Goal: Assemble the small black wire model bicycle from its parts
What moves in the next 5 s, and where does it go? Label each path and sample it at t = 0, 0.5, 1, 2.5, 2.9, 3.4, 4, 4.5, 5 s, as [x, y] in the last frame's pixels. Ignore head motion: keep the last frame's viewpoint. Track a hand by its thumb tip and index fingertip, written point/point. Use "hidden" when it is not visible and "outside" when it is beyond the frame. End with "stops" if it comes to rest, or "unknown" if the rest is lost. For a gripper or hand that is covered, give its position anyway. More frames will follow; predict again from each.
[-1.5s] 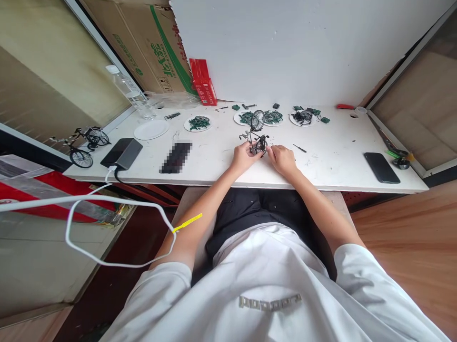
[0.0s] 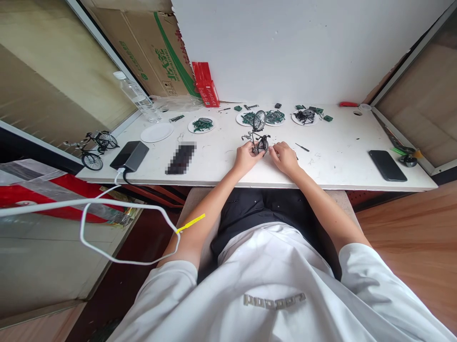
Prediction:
right hand: [269, 148]/[272, 156] [269, 149]/[272, 157] [268, 150]/[271, 156] [268, 150]/[272, 156] [268, 151]/[269, 153] [266, 148]/[270, 154] [268, 147]/[272, 157] [265, 151]/[265, 147] [266, 153]/[262, 147]

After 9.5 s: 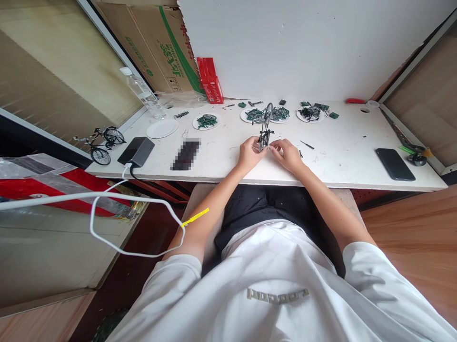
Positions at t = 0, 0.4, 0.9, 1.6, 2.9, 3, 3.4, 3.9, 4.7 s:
left hand: [266, 148]/[261, 142] [268, 150]/[263, 145] [270, 153]/[264, 147] [275, 155]/[264, 144] [272, 151]/[268, 147] stops
right hand: [270, 147]/[269, 147] [271, 146]/[271, 148] [272, 148]/[273, 150] [276, 143]/[273, 143] [276, 144]/[273, 147] [277, 144]/[273, 147] [280, 147]/[274, 148] [280, 148]/[274, 150] [275, 146]/[271, 146]

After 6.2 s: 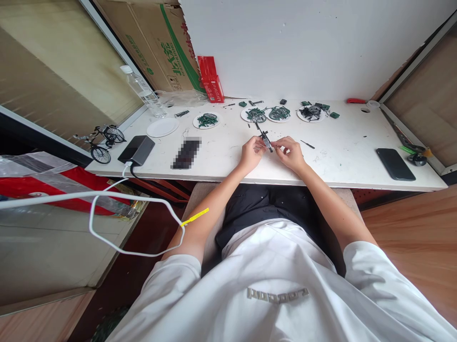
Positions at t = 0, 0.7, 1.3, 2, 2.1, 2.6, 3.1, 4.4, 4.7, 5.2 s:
right hand: [272, 147]/[269, 146] [274, 144]/[269, 144] [273, 145]/[270, 145] [273, 146]/[269, 146] [273, 146]/[269, 146] [272, 149]/[270, 145] [271, 148]/[272, 148] [271, 148]/[274, 146] [270, 146]/[275, 141] [271, 146]/[278, 145]

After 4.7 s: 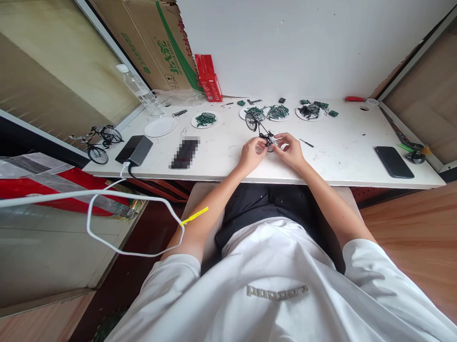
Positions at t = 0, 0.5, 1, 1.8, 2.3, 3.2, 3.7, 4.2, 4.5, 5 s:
small black wire model bicycle: [260, 130] [260, 130] [260, 130] [263, 123] [258, 127] [250, 125] stops
left hand: [266, 149]/[266, 144] [266, 149]/[265, 144] [265, 148]/[266, 144] [269, 139]/[264, 144] [267, 139]/[265, 142] [261, 132]/[256, 141] stops
right hand: [269, 145]/[274, 140] [270, 144]/[277, 143] [271, 144]/[274, 140] [278, 136]/[278, 135] [273, 142]/[273, 140] [281, 147]/[277, 144] [282, 147]/[278, 145] [294, 134]/[288, 132] [296, 138]/[295, 139] [295, 142]/[298, 146]

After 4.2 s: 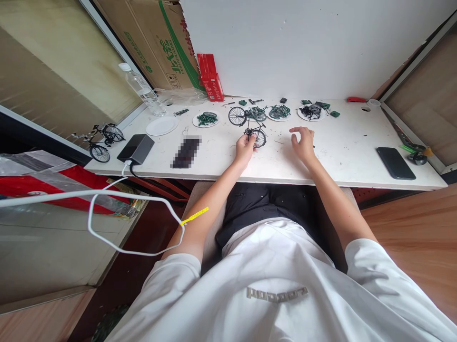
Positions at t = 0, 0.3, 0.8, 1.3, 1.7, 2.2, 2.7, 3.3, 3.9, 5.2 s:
small black wire model bicycle: [248, 124] [248, 125] [250, 125] [251, 125] [251, 130] [251, 138] stops
left hand: [259, 130]/[255, 139] [259, 130]/[254, 141] [261, 131]/[256, 141] [264, 134]/[259, 140] [267, 138]/[259, 138] [268, 141]/[261, 139] stops
right hand: [295, 134]/[289, 132] [297, 138]/[296, 139] [296, 142]/[298, 146] [285, 136]/[287, 142] [275, 136]/[281, 144] [272, 139]/[276, 147] [274, 139]/[276, 146] [271, 137]/[275, 146] [269, 139]/[273, 148] [269, 140]/[273, 145]

